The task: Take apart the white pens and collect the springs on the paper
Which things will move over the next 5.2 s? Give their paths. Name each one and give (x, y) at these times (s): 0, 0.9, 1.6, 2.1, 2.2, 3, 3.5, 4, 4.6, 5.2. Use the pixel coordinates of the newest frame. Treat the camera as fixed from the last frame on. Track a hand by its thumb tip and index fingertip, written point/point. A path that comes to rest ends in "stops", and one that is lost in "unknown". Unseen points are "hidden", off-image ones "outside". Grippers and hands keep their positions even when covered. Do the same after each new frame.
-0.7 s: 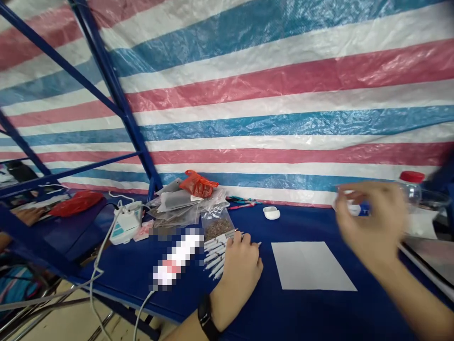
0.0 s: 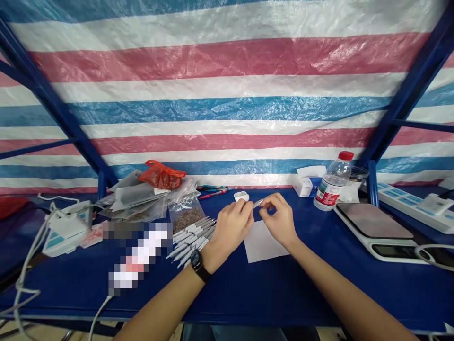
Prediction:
white pen (barrel): (257, 204) (256, 205) (256, 206) (260, 208) (268, 205) (257, 205) stops
grey pen grip tip: hidden hidden hidden hidden hidden hidden hidden hidden (281, 192) (269, 205)
right hand: (263, 211)/(261, 209) (269, 191)/(269, 205) (264, 192)/(266, 206) (267, 192)/(270, 210) (267, 193)/(270, 211) (260, 202)/(259, 192) (258, 202)/(261, 196) (259, 204)/(262, 192) (272, 191)/(277, 184) (264, 196)/(271, 202)

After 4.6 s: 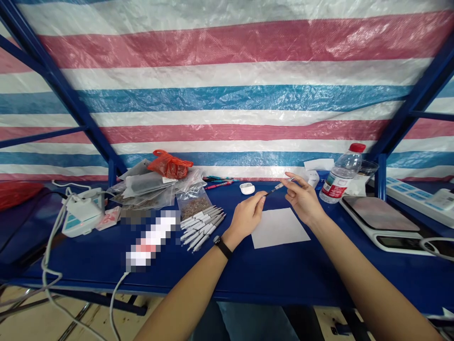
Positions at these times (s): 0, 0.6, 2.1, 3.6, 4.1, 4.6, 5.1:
white pen (barrel): (261, 198) (261, 198) (251, 204) (225, 237) (221, 245) (222, 251) (227, 248)
grey pen grip tip: (289, 181) (277, 193) (261, 203) (241, 229) (241, 246) (234, 247) (248, 245)
dark ink refill: (274, 189) (270, 192) (259, 196) (232, 249) stops
left hand: (262, 199)/(268, 196) (261, 200)/(268, 196) (254, 207)/(256, 209) (226, 226)/(230, 224) (227, 237)/(232, 229) (232, 240)/(238, 232) (218, 229)/(212, 226)
right hand: (280, 180)/(285, 174) (273, 184)/(278, 191) (259, 195)/(260, 197) (233, 224)/(238, 224) (236, 246)/(241, 236) (239, 253)/(242, 249) (245, 205)/(256, 214)

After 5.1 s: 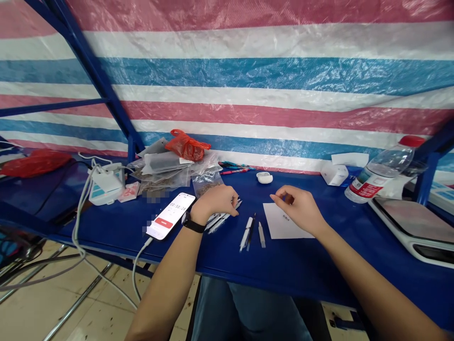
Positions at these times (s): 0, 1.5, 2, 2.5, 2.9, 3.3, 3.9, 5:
white pen (barrel): hidden (274, 193) (290, 194) (283, 195) (281, 195) (279, 196) (275, 195) (264, 194)
grey pen grip tip: hidden hidden hidden hidden hidden hidden (316, 173) (297, 199)
dark ink refill: hidden hidden hidden hidden hidden hidden (290, 188) (280, 185)
left hand: (235, 215)/(229, 211) (271, 193)/(269, 196) (287, 193)/(280, 207) (282, 194)/(276, 205) (285, 196)/(278, 202) (286, 197)/(278, 203) (285, 194)/(281, 201) (271, 191)/(271, 197)
right hand: (268, 194)/(278, 204) (277, 188)/(283, 205) (289, 183)/(293, 196) (284, 190)/(284, 171) (280, 191)/(281, 177) (280, 192)/(282, 177) (313, 171)/(318, 163) (287, 207)/(288, 202)

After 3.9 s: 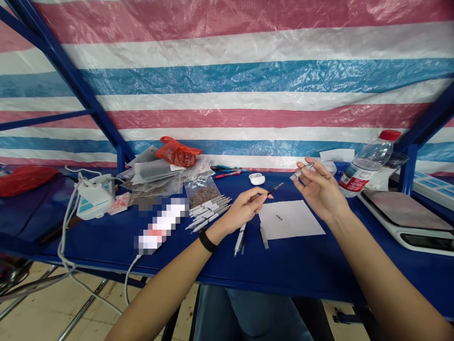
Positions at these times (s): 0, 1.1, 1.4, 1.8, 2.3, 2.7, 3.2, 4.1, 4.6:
white pen (barrel): (260, 197) (252, 196) (252, 198) (253, 201) (232, 224) (234, 232) (234, 232) (231, 239) (231, 239)
grey pen grip tip: (301, 171) (286, 198) (275, 198) (274, 189) (260, 220) (270, 225) (268, 228) (259, 237) (259, 237)
dark ink refill: (275, 189) (268, 185) (267, 194) (265, 198) (250, 240) stops
left hand: (272, 194)/(271, 201) (260, 192)/(262, 197) (263, 194)/(264, 198) (264, 198)/(264, 202) (243, 209)/(241, 214) (246, 218)/(240, 220) (247, 216)/(241, 220) (225, 217)/(220, 217) (249, 205)/(246, 207)
right hand: (298, 169)/(303, 161) (277, 206)/(279, 202) (272, 191)/(271, 189) (276, 182)/(275, 184) (249, 214)/(255, 215) (254, 225)/(266, 226) (250, 224)/(261, 227) (262, 196)/(272, 207) (252, 196)/(262, 212)

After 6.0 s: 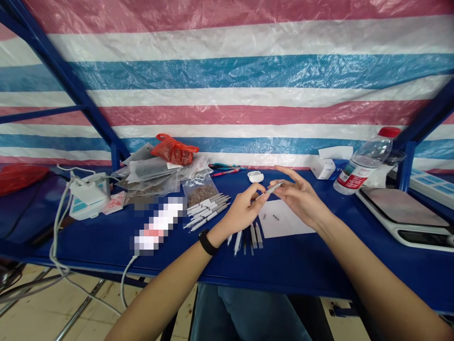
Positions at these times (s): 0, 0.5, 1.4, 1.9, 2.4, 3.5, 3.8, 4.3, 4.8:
white pen (barrel): (264, 195) (263, 197) (259, 198) (258, 197) (257, 196) (236, 190) (239, 191) (240, 192) (243, 198)
grey pen grip tip: hidden hidden hidden hidden (298, 172) (279, 207) (275, 207) (275, 202) (288, 184)
dark ink refill: hidden hidden hidden hidden (274, 186) (250, 181) (251, 182) (254, 183) (264, 191)
left hand: (269, 195)/(263, 200) (270, 196)/(266, 201) (269, 195)/(263, 200) (270, 195)/(267, 202) (267, 192)/(268, 200) (243, 186)/(245, 191) (245, 187)/(246, 191) (247, 189)/(249, 194) (253, 196)/(251, 202)
right hand: (273, 189)/(274, 170) (268, 190)/(270, 178) (267, 189)/(271, 174) (267, 187)/(271, 178) (298, 168)/(304, 162) (268, 209)/(271, 208) (268, 214)/(272, 215) (263, 196)/(269, 195) (282, 173)/(286, 180)

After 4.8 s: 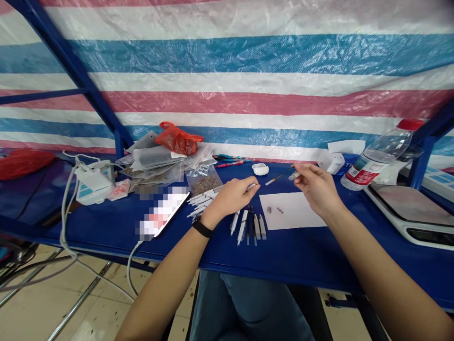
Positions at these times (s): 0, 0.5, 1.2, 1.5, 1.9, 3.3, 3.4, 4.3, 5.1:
white pen (barrel): (251, 187) (234, 193) (232, 217) (233, 217) (233, 217) (233, 217) (233, 217) (233, 217) hidden
white pen: hidden hidden hidden hidden hidden (255, 192) (259, 193) (275, 181) (271, 184)
grey pen grip tip: (295, 175) (261, 210) (265, 212) (264, 214) hidden hidden hidden (260, 222) (260, 222)
dark ink refill: (272, 181) (252, 227) stops
left hand: (258, 187)/(256, 193) (234, 195)/(237, 202) (242, 201)/(236, 204) (234, 194)/(228, 195) (230, 199)/(226, 198) (252, 193)/(252, 195) (258, 196)/(260, 197) (271, 181)/(259, 201) (267, 188)/(266, 190)
right hand: (290, 164)/(293, 172) (247, 201)/(258, 207) (247, 203)/(259, 207) (247, 209)/(259, 211) (249, 212)/(256, 214) (253, 200)/(253, 200) (255, 200)/(255, 199) (276, 175)/(276, 182) (274, 179)/(278, 169)

